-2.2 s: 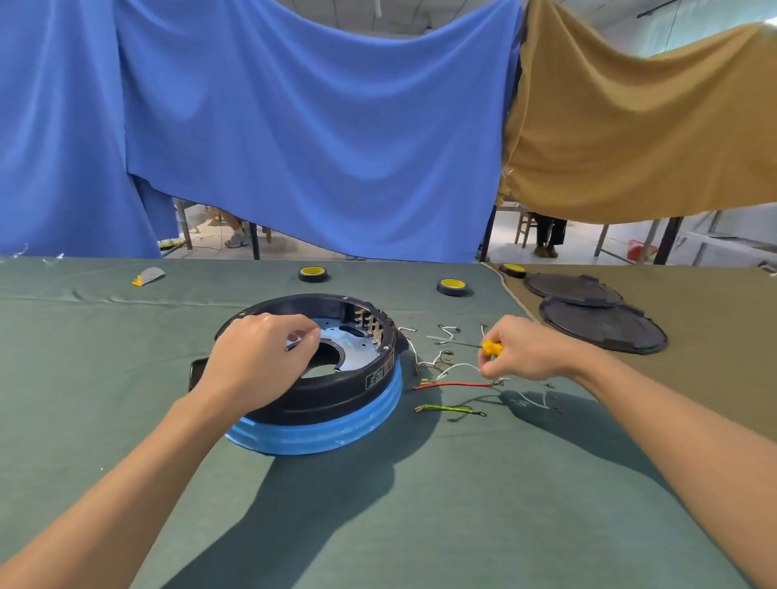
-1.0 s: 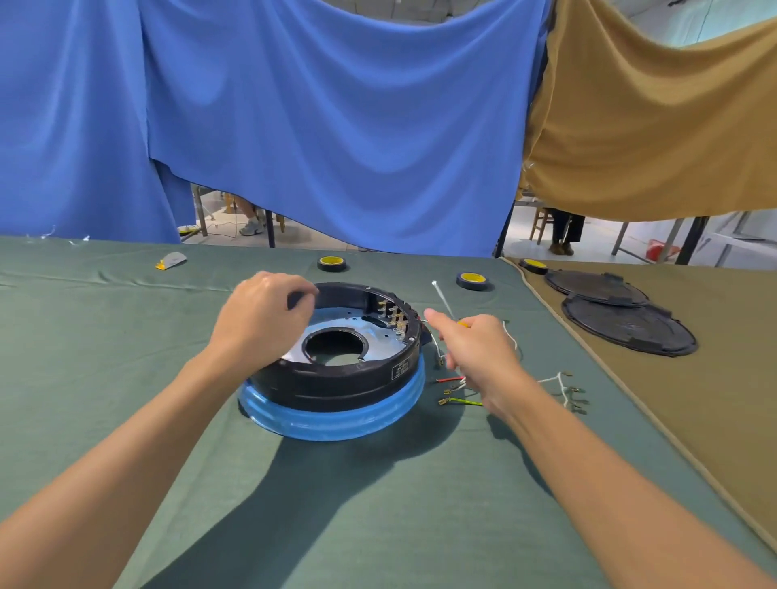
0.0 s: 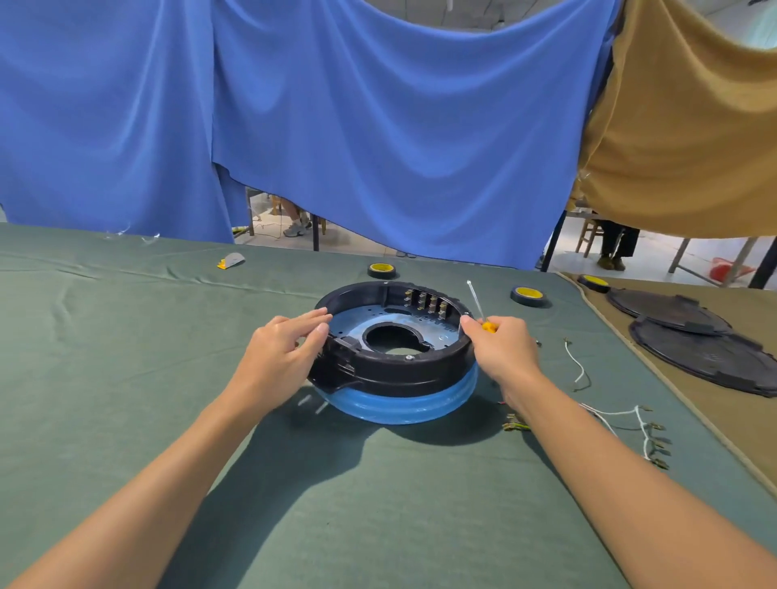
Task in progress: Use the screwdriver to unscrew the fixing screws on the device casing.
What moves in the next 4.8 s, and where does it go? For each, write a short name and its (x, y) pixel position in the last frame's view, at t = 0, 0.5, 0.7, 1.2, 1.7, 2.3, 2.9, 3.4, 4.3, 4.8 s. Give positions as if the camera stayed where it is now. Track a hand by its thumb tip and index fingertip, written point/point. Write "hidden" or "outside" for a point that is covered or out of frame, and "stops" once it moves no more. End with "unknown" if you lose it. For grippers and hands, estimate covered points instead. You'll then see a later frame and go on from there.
round black and blue device casing: (395, 351) (392, 351) (389, 349) (383, 347) (376, 339) stops
yellow-handled screwdriver: (487, 324) (474, 324) (471, 326) (479, 329) (492, 372) (470, 365) (471, 362) (487, 372) (451, 367) (451, 356)
small black power socket: (344, 350) (344, 350) (344, 350) (344, 350) (344, 350) (344, 350) (422, 336) (475, 327) (479, 333) (481, 331)
left hand: (322, 326)/(333, 314) (340, 344)/(341, 339) (346, 349)/(343, 341) (405, 357)/(370, 358) (431, 341)/(398, 330) (436, 360)/(404, 331) (446, 325)/(421, 331) (431, 336)/(420, 303) (427, 355)/(420, 312) (426, 354)/(417, 314)
right hand: (467, 316)/(481, 340) (458, 325)/(468, 341) (452, 311)/(465, 346) (462, 307)/(471, 346) (481, 363)/(477, 374) (463, 360)/(464, 367) (463, 360)/(469, 366) (482, 367)/(486, 380) (455, 366)/(462, 386) (459, 368)/(473, 378)

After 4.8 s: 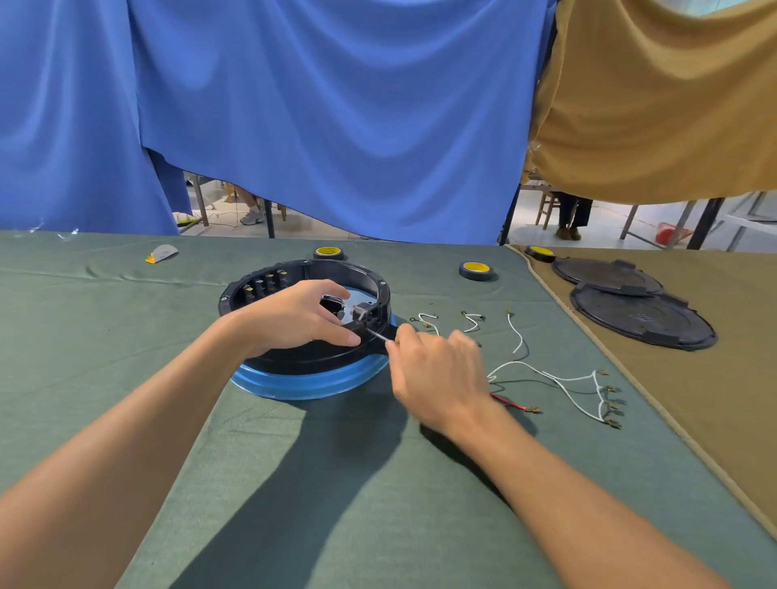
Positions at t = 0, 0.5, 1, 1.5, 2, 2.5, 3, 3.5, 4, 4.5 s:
yellow-handled screwdriver: (386, 339) (382, 344) (391, 355) (403, 348) (401, 346) (400, 349) (395, 360) (412, 353) (403, 340) (377, 355)
small black power socket: (368, 315) (365, 315) (364, 314) (364, 311) (363, 312) (365, 311) (365, 311) (365, 311) (361, 330) (376, 330)
left hand: (359, 339)/(352, 298) (358, 340)/(353, 296) (358, 340)/(354, 296) (357, 340)/(360, 287) (356, 338)/(355, 289) (356, 337)/(352, 287) (356, 338)/(355, 289) (357, 338)/(352, 292) (353, 340)/(356, 292) (359, 338)/(354, 346)
right hand: (395, 350)/(408, 359) (384, 329)/(394, 324) (409, 356)/(405, 340) (429, 346)/(423, 334) (425, 343)/(419, 335) (418, 354)/(411, 348) (418, 358)/(408, 353) (434, 350)/(427, 346) (424, 358)/(414, 347) (359, 364)/(380, 353)

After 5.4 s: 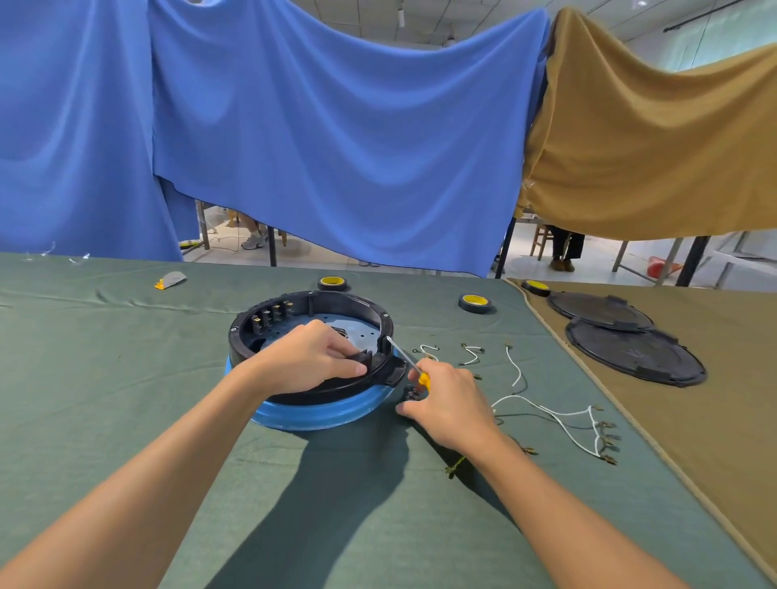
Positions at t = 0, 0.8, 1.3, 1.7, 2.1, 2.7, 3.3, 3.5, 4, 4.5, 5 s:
round black and blue device casing: (313, 359) (310, 360) (302, 361) (296, 369) (276, 375) (306, 370) stops
yellow-handled screwdriver: (422, 378) (441, 372) (437, 360) (412, 350) (397, 346) (394, 333) (305, 333) (305, 339) (284, 343) (276, 342) (286, 345)
left hand: (364, 369)/(365, 363) (362, 370)/(363, 358) (348, 375)/(354, 368) (358, 365)/(339, 383) (293, 365)/(261, 392) (269, 338)/(253, 319) (231, 323)/(244, 334) (223, 326)/(245, 341) (215, 336)/(239, 339) (221, 337)/(241, 344) (220, 335)/(245, 336)
right hand: (393, 403)/(414, 385) (415, 396)/(421, 381) (419, 388)/(415, 358) (371, 343)/(403, 373) (356, 343)/(386, 363) (369, 318)/(380, 329) (297, 329)/(281, 334) (292, 332)/(287, 344) (294, 331)/(293, 343) (296, 333)/(290, 344) (295, 332)/(294, 349)

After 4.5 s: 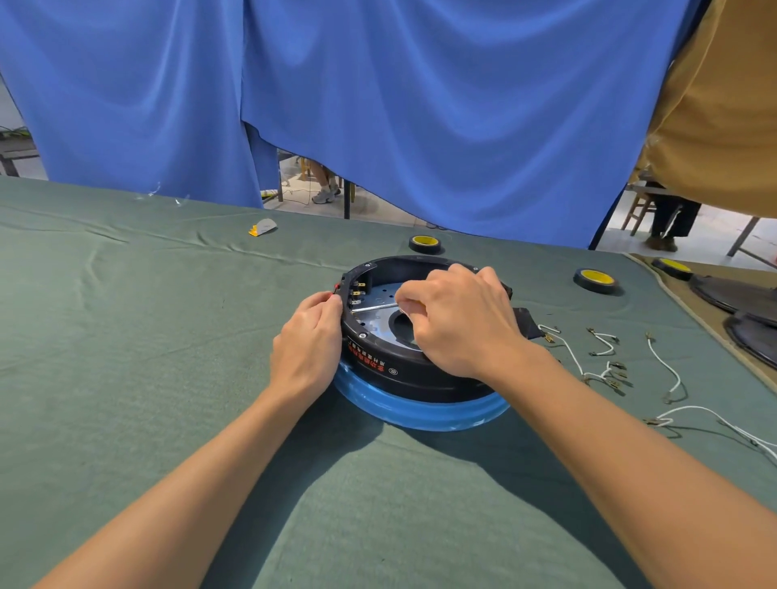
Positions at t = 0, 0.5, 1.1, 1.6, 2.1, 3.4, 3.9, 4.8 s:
round black and blue device casing: (422, 342) (420, 342) (417, 341) (434, 330) (440, 331) stops
yellow-handled screwdriver: (391, 306) (401, 310) (456, 302) (471, 324) (441, 402) (453, 393) (445, 410) (458, 389)
left hand: (328, 293)/(343, 302) (329, 291)/(350, 294) (320, 305)/(341, 283) (340, 326)/(335, 293) (340, 334)/(366, 291) (364, 341)/(381, 306) stops
right hand: (414, 298)/(406, 309) (415, 297)/(409, 316) (456, 308)/(464, 317) (485, 341)/(485, 322) (432, 410)/(447, 412) (444, 394)/(471, 429) (430, 408)/(459, 440) (447, 390)/(461, 416)

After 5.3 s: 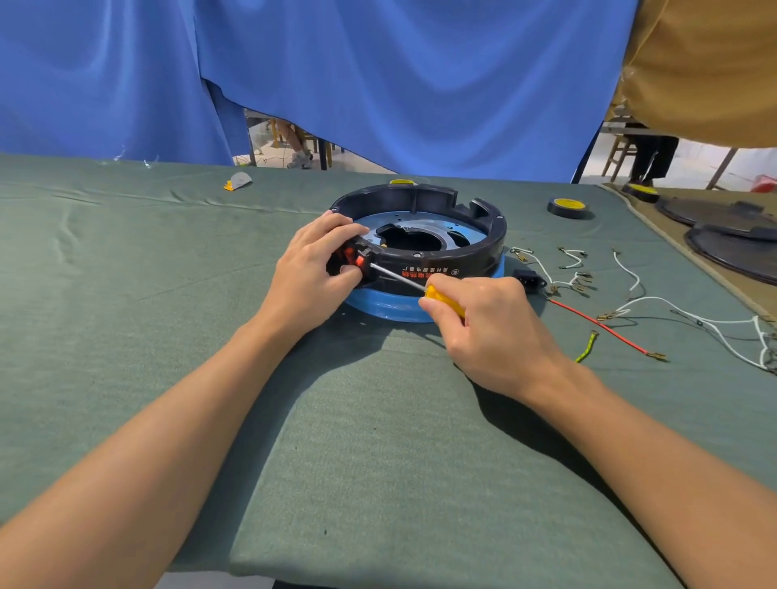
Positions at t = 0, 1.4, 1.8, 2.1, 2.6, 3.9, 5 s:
round black and blue device casing: (418, 251) (416, 250) (410, 246) (391, 244) (387, 244) stops
yellow-handled screwdriver: (432, 293) (422, 292) (448, 295) (463, 298) (458, 310) (473, 247) (519, 244)
left hand: (351, 266)/(364, 233) (345, 264)/(364, 232) (357, 264)/(367, 230) (382, 264)/(369, 239) (383, 264)/(372, 238) (377, 244)/(387, 242) (402, 268)/(406, 239)
right hand: (425, 294)/(440, 316) (410, 289)/(428, 322) (438, 294)/(470, 322) (452, 298)/(474, 321) (446, 309)/(464, 319) (444, 261)/(501, 254) (500, 249)/(511, 249)

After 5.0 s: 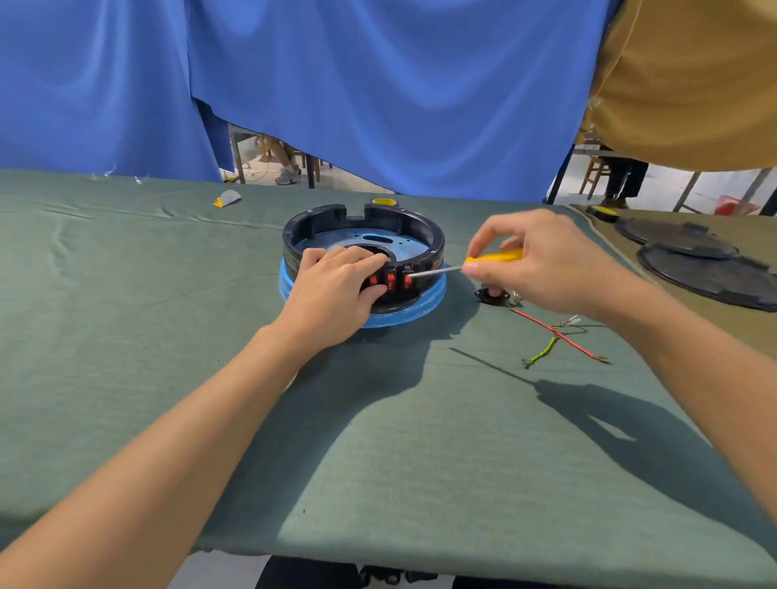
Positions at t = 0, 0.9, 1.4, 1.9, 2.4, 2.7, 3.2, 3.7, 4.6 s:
round black and blue device casing: (364, 264) (361, 263) (361, 264) (359, 264) (344, 276) stops
yellow-handled screwdriver: (476, 262) (438, 212) (400, 243) (426, 265) (441, 319) (438, 327) (440, 325) (427, 321) (394, 324)
black switch panel with red buttons: (391, 279) (391, 279) (391, 279) (391, 279) (391, 279) (420, 280) (426, 278) stops
left hand: (379, 282)/(383, 256) (382, 280)/(386, 254) (379, 286)/(382, 259) (384, 279)/(386, 255) (402, 281)/(389, 278) (408, 287)/(396, 267) (414, 286)/(398, 269) (415, 286)/(399, 267) (401, 287)/(402, 275)
right hand: (460, 266)/(470, 267) (421, 224)/(426, 234) (384, 246)/(395, 233) (410, 257)/(435, 268) (443, 317)/(454, 347) (440, 320)/(444, 352) (442, 317)/(439, 341) (426, 320)/(427, 332) (374, 342)/(369, 330)

